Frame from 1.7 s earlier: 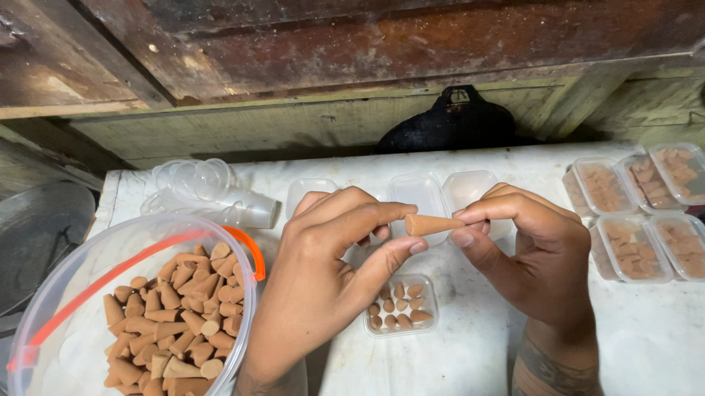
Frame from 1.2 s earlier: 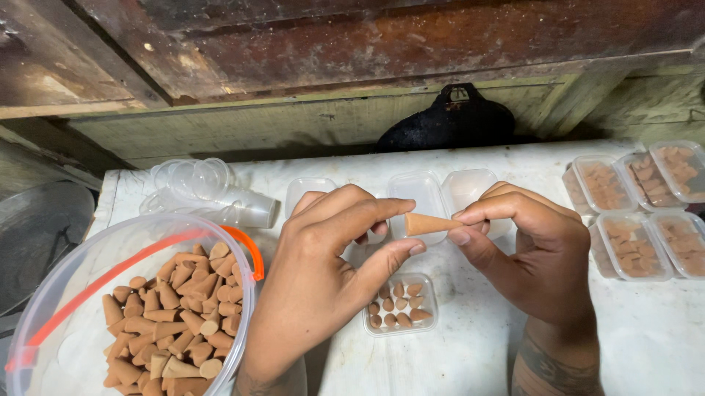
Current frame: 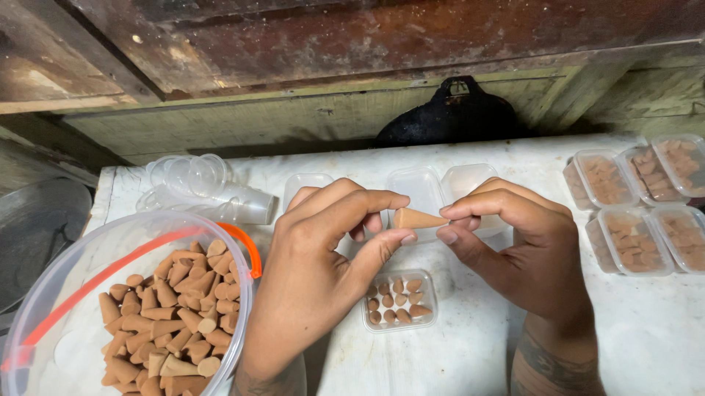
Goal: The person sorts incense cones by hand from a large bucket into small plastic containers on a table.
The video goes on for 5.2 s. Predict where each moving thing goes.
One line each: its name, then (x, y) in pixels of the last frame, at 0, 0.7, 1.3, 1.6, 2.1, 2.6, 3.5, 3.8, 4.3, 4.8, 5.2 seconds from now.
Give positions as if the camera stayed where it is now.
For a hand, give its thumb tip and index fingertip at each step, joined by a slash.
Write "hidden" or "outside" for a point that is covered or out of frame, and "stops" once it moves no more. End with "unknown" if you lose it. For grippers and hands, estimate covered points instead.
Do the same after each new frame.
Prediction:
brown incense cone: (419, 219) (421, 218) (417, 221) (416, 222) (417, 231) (417, 231) (420, 223) (408, 232) (381, 309) (372, 302) hidden
left hand: (412, 234)/(408, 207) (410, 233)/(406, 207) (409, 235)/(406, 209) (409, 235)/(411, 216) (420, 238)/(418, 223) (419, 242)/(417, 224) (411, 237)/(402, 215) (411, 242)/(403, 233) (380, 320)/(385, 308) (371, 311)/(369, 293) (374, 304)/(369, 288)
right hand: (442, 228)/(445, 217) (444, 225)/(448, 222) (433, 233)/(439, 211) (431, 234)/(434, 211) (427, 235)/(425, 229) (428, 238)/(423, 232) (440, 228)/(439, 217) (428, 233)/(424, 227) (456, 275)/(449, 251) (456, 327)/(457, 307) (448, 337)/(451, 323)

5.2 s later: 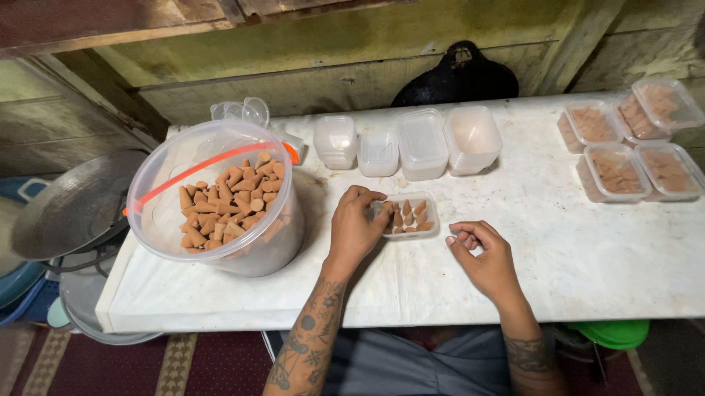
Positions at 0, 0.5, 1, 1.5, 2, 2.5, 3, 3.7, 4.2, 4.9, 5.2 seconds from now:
brown incense cone: hidden hidden hidden hidden hidden hidden (206, 165) (209, 168) (240, 130) (406, 159) (391, 162)
left hand: (387, 211)/(383, 200) (375, 210)/(372, 198) (360, 249)/(360, 233) (178, 161)/(187, 158) (229, 213)/(216, 191) (220, 218)/(213, 210) (203, 176)/(198, 166) (198, 184)/(204, 164) (239, 135)/(228, 119) (400, 167)/(400, 147) (389, 169)/(387, 154)
right hand: (450, 242)/(452, 230) (451, 241)/(452, 229) (456, 232)/(455, 225) (454, 231)/(454, 225) (422, 218)/(424, 208) (230, 151)/(215, 139) (233, 160)/(223, 154) (221, 169)/(225, 158) (258, 136)/(263, 132) (416, 167)/(419, 160) (416, 171)/(418, 157)

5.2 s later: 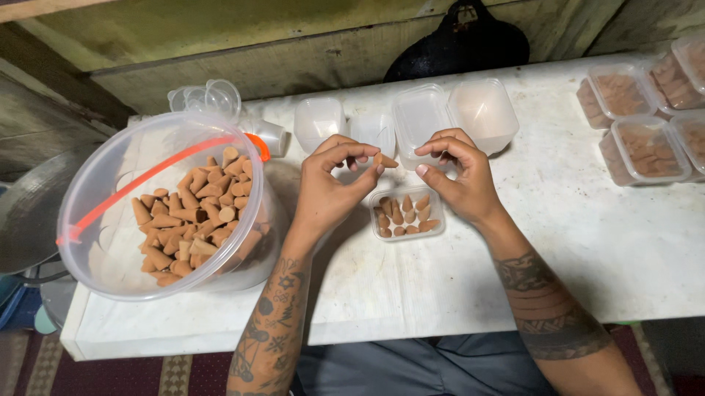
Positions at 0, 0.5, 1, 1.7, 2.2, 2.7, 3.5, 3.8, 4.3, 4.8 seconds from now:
brown incense cone: (384, 161) (387, 180) (397, 183) (400, 184) (403, 185) (403, 182) (398, 181) (397, 177) (400, 176) (395, 181)
left hand: (382, 169)/(379, 150) (383, 191)/(385, 173) (388, 190)/(387, 171) (391, 195)/(393, 175) (393, 195)/(397, 177) (392, 195)/(393, 173) (390, 188)/(387, 170) (387, 182)/(385, 172) (390, 185)/(387, 167) (394, 188)/(388, 172)
right hand: (416, 167)/(417, 150) (407, 185)/(405, 174) (408, 191)/(407, 184) (409, 189)/(413, 179) (411, 190)/(413, 180) (409, 187)/(414, 177) (409, 187)/(413, 178) (408, 189)/(411, 177) (411, 182)/(414, 176) (405, 188)/(408, 177)

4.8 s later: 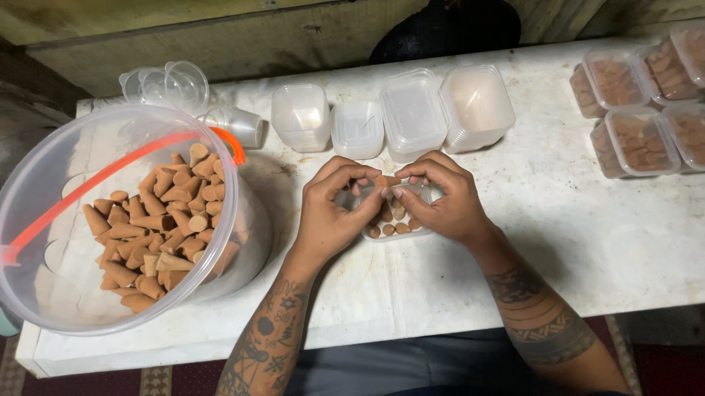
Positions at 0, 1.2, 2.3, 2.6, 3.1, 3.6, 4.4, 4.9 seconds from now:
brown incense cone: (386, 181) (393, 182) (392, 183) (393, 184) (387, 181) (384, 182) (389, 195) (388, 195)
left hand: (385, 190)/(378, 173) (384, 194)/(380, 175) (383, 195)/(381, 175) (384, 194)/(383, 177) (378, 192)/(376, 175) (381, 195)/(380, 174) (390, 203)/(392, 189) (388, 203)/(389, 190)
right hand: (396, 188)/(399, 176) (401, 188)/(402, 176) (396, 186)/(399, 177) (397, 185)/(399, 179) (399, 185)/(400, 173) (396, 187)/(395, 174) (406, 179)/(403, 168) (407, 180)/(402, 169)

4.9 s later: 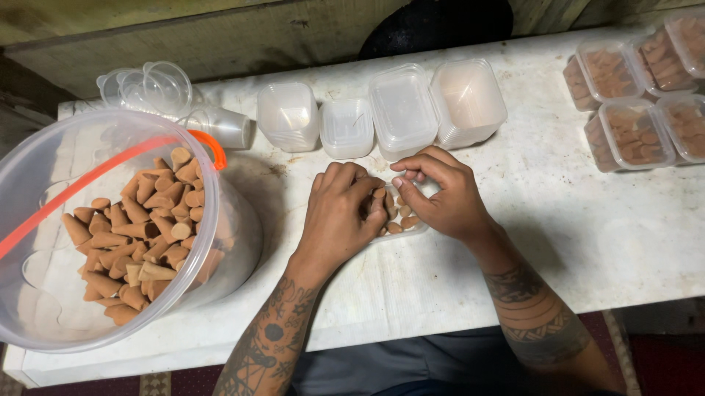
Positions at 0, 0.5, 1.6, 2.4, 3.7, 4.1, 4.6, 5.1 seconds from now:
left hand: (379, 203)/(380, 189) (378, 201)/(378, 185) (367, 189)/(368, 176) (126, 300)/(98, 280) (70, 244)/(79, 219) (96, 199)/(107, 188) (113, 210)/(120, 200) (31, 202)/(36, 217)
right hand: (398, 179)/(392, 168) (394, 180)/(389, 171) (403, 182)/(398, 172) (237, 210)/(228, 192) (130, 242)/(141, 227) (122, 258)/(140, 241) (114, 254)/(135, 237) (78, 232)/(85, 186)

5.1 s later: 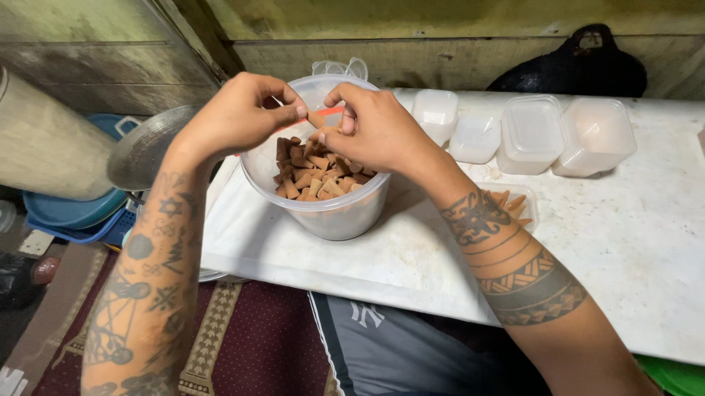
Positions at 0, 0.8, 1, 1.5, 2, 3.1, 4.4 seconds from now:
brown incense cone: (317, 121) (333, 88) (385, 55) (556, 84) (516, 129) (524, 150) (525, 151)
left hand: (304, 111)/(301, 122) (321, 86)/(323, 90) (373, 48)/(372, 59) (549, 84)/(543, 88) (508, 129)/(510, 118) (512, 153)/(516, 130) (511, 155)/(515, 146)
right hand: (320, 137)/(328, 112) (340, 103)/(342, 91) (389, 68)/(399, 61) (563, 91)/(558, 79) (518, 140)/(524, 123) (531, 157)/(535, 146) (529, 157)/(534, 147)

